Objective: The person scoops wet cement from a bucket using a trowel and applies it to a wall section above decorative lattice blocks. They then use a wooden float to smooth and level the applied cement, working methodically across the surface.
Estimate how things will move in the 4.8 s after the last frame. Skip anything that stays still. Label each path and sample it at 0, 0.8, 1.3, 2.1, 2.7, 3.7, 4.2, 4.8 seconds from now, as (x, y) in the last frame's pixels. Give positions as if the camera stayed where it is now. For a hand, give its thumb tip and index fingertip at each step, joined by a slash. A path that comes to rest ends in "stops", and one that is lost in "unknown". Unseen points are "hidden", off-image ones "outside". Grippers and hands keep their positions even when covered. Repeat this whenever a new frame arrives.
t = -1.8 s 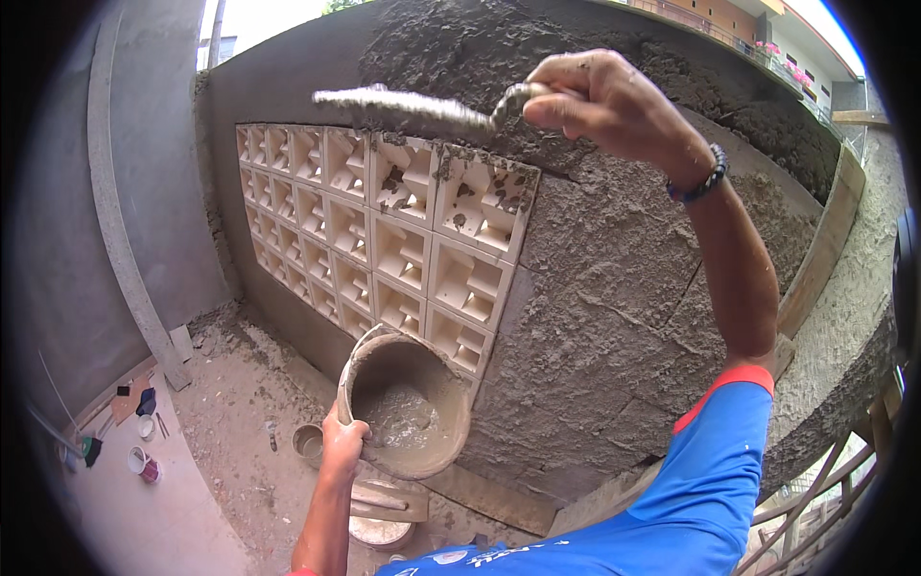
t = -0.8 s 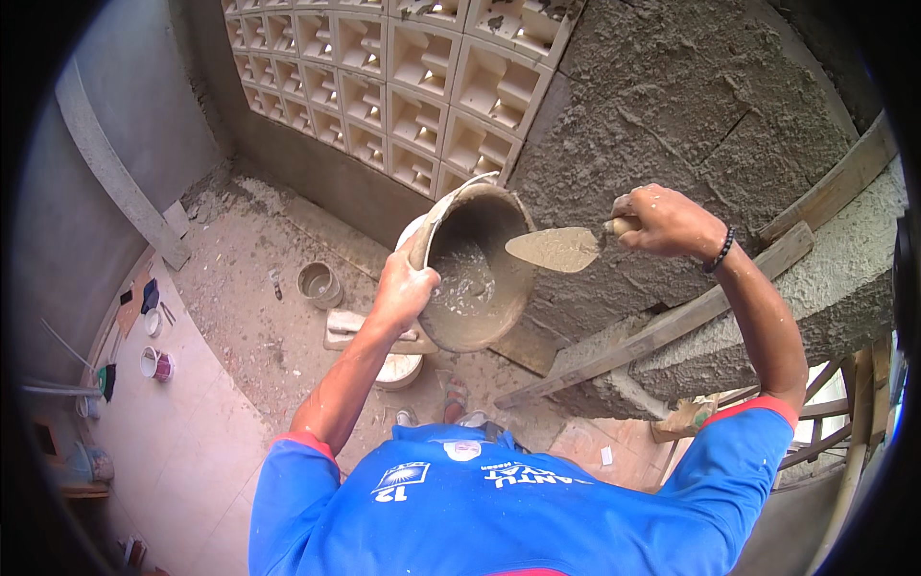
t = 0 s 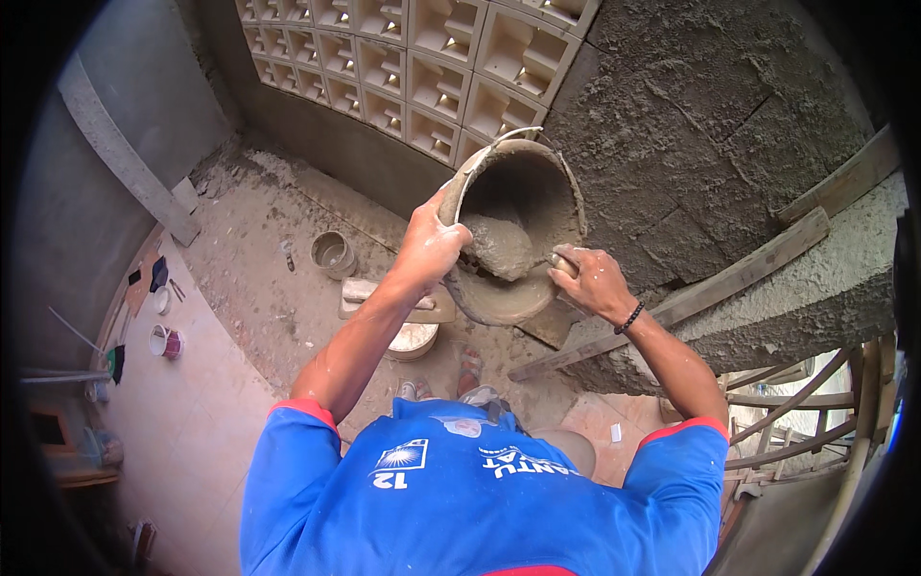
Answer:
white cement-coated bucket: (514, 228) (526, 181) (541, 213) (587, 224) (561, 193) (533, 202) (563, 210) (556, 204)
trowel with wooden handle: (512, 251) hidden (793, 10) (586, 259) (579, 183) hidden (626, 205) (540, 249)
left hand: (468, 237)/(476, 190) (479, 205)/(475, 163) (501, 229)/(497, 188) (563, 229)/(568, 177) (515, 201)/(518, 158) (491, 219)/(488, 183) (530, 216)/(537, 172) (532, 221)/(533, 166)

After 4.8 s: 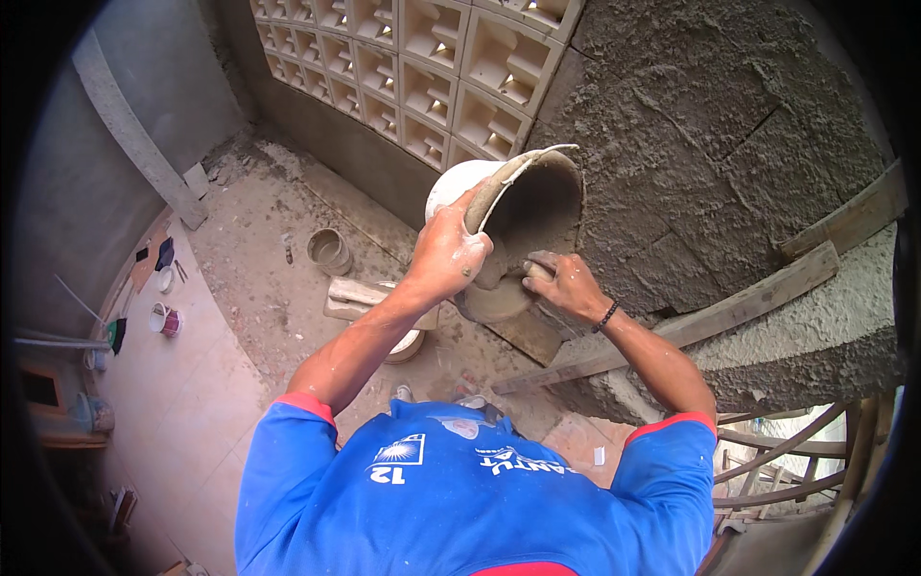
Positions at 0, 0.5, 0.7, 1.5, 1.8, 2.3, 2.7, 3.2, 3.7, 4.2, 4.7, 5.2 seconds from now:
white cement-coated bucket: (511, 226) (519, 192) (520, 179) (512, 199) (526, 201) (505, 220) (483, 216) (506, 189) (505, 192) (488, 215) (467, 240) (427, 215)
trowel with wooden handle: (507, 269) (530, 207) (563, 157) hidden (647, 130) (539, 220) (487, 264) (531, 170) outside (759, 57) (495, 276) (420, 217)
left hand: (481, 244)/(491, 183) (461, 208)/(470, 160) (464, 196)/(471, 148) (460, 218)/(463, 172) (474, 214)/(482, 171) (471, 237)/(478, 175) (454, 238)/(457, 176) (448, 213)/(450, 164) (451, 218)/(453, 176) (435, 236)/(438, 191) (419, 279)/(416, 240) (378, 268)/(375, 237)
right hand: (532, 281)/(534, 257) (585, 233)/(587, 207) (629, 188)/(634, 162) unknown

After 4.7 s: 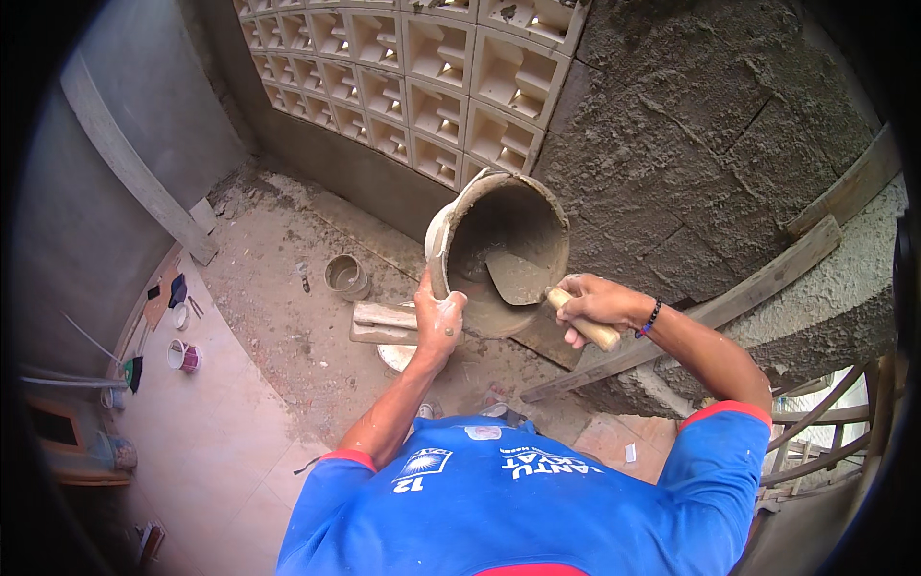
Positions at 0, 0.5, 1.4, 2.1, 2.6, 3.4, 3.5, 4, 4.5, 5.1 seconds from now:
white cement-coated bucket: (499, 255) (458, 234) (476, 249) (508, 247) (523, 226) (532, 174) (536, 170) (529, 175) (525, 216) (514, 262)
trowel with wooden handle: (528, 287) (452, 236) (474, 261) (542, 210) (542, 257) (561, 171) (570, 158) hidden hidden (557, 285)
left hand: (457, 297)/(449, 259) (416, 290)/(409, 260) (427, 285)/(423, 250) (469, 272)/(466, 223) (484, 248)/(482, 191) (482, 209)/(476, 164) (483, 206)/(477, 159) (482, 217)/(471, 173) (482, 252)/(476, 216) (461, 294)/(461, 254)
right hand: (557, 308)/(557, 302) (479, 282)/(471, 260) (523, 283)/(505, 269) (569, 240)/(563, 223) (572, 264)/(565, 245) (616, 215)/(616, 180) (628, 207)/(629, 168) unknown

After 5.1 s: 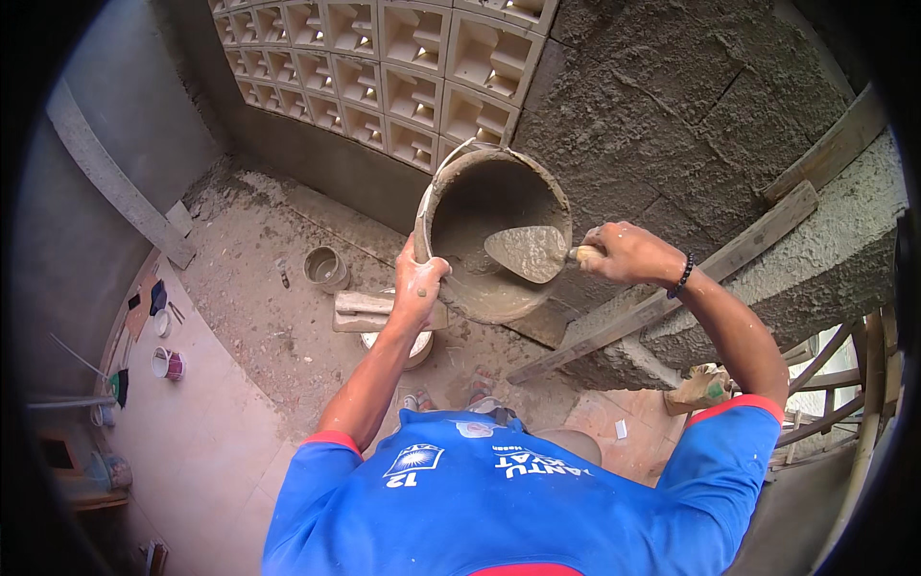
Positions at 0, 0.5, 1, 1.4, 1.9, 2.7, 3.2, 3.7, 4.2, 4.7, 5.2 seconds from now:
white cement-coated bucket: (495, 233) (475, 221) (464, 231) (484, 231) (484, 229) (470, 230) (458, 212) (421, 135) (382, 121) (402, 140) (392, 155)
trowel with wooden handle: (540, 253) (489, 220) (493, 175) (503, 241) (501, 235) (498, 247) (461, 260) (437, 146) outside outside (429, 169)
left hand: (444, 267)/(443, 229) (431, 276)/(425, 244) (416, 266)/(413, 224) (445, 274)/(439, 237) (443, 279)/(438, 245) (445, 284)/(433, 224) (417, 259)/(407, 214) (383, 191)/(363, 155) (355, 178)/(336, 157) (377, 189)/(361, 168) (380, 214)/(362, 198)
right hand: (599, 265)/(589, 251) (482, 263)/(489, 227) (559, 223)/(532, 191) (537, 279)/(531, 257) (539, 275)/(537, 253) (530, 254)/(538, 243) (487, 272)/(491, 260) (504, 178)/(508, 144) outside outside (465, 191)/(458, 188)

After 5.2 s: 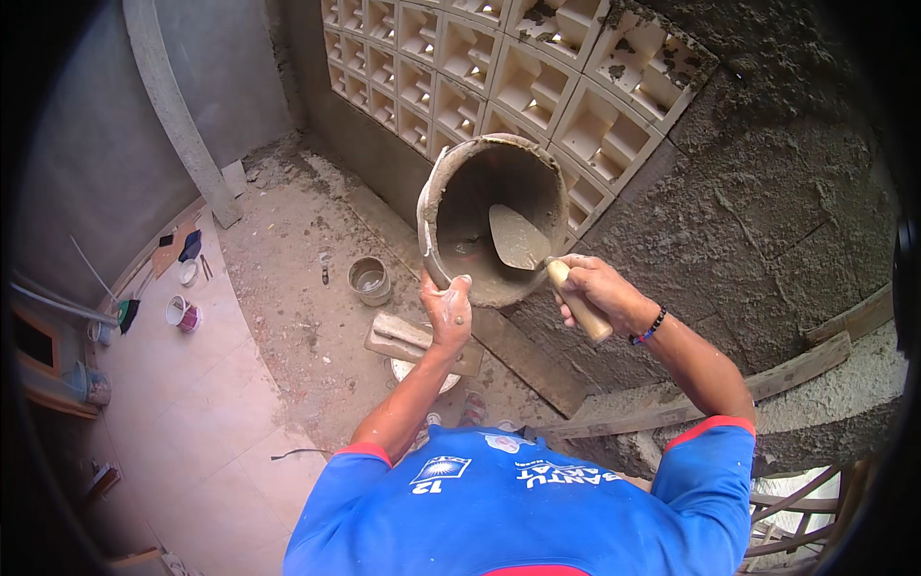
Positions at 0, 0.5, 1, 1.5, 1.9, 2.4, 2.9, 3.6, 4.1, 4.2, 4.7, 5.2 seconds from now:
white cement-coated bucket: (494, 219) (469, 214) (452, 230) (443, 226) (453, 268) (458, 275) (464, 267) (445, 232) (459, 242) (459, 249) (440, 242) (411, 221)
trowel with wooden handle: (528, 248) (447, 227) (439, 245) (419, 216) (458, 236) (473, 270) (487, 252) (480, 209) (499, 236) (495, 252) (440, 287) (459, 224)
left hand: (465, 276)/(451, 254) (425, 274)/(419, 246) (394, 277)/(387, 236) (386, 273)/(384, 233) (417, 303)/(406, 260) (420, 317)/(413, 279) (437, 309)/(415, 260) (426, 289)/(404, 237) (416, 291)/(405, 234) (413, 295)/(403, 240) (402, 300)/(389, 245) (378, 282)/(362, 245)
right hand: (559, 284)/(549, 274) (480, 291)/(458, 263) (509, 285)/(489, 258) (476, 264)/(482, 249) (520, 262)/(486, 240) (531, 299)/(507, 278) (527, 295)/(516, 270) (502, 245)/(506, 232) (525, 249)/(535, 246) (519, 258)/(525, 254) (463, 300)/(462, 289) (522, 256)/(517, 239)

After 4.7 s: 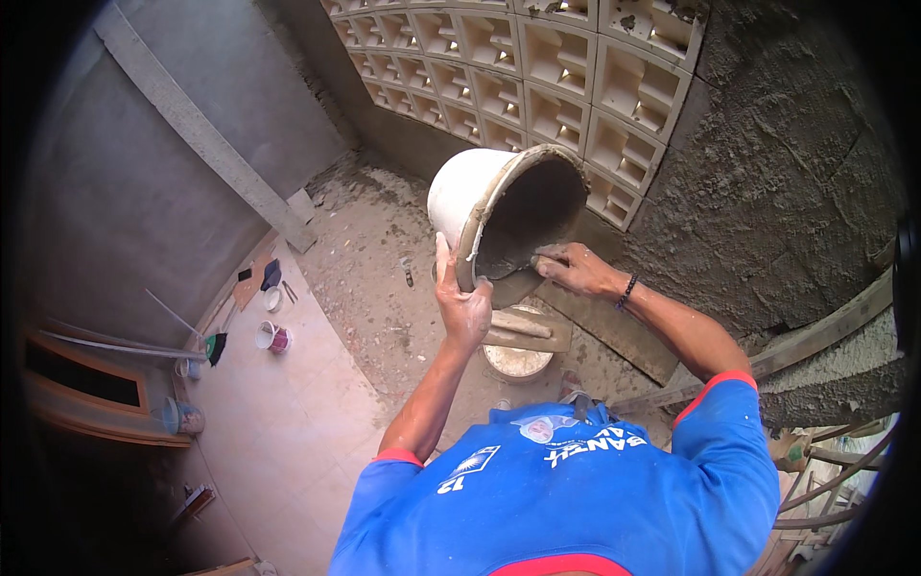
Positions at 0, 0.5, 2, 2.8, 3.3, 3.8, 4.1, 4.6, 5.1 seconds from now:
white cement-coated bucket: (508, 220) (478, 207) (529, 264) (514, 312) (553, 311) (529, 291) (490, 262) (455, 303) (450, 303)
trowel with wooden handle: (518, 265) (520, 199) (729, 85) (563, 343) (597, 352) (511, 355) (679, 274) hidden hidden
left hand: (482, 282)/(460, 233) (458, 269)/(436, 238) (503, 304)/(489, 282) (468, 335)/(474, 305) (499, 331)/(505, 284) (482, 297)/(487, 269) (454, 285)/(451, 255) (422, 324)/(419, 299) (424, 328)/(414, 307)
right hand: (541, 273)/(539, 264) (583, 216)/(578, 203) (767, 121)/(768, 119) (593, 406)/(605, 368) (594, 390)/(613, 378) (537, 408)/(540, 388) (649, 341)/(653, 320) unknown

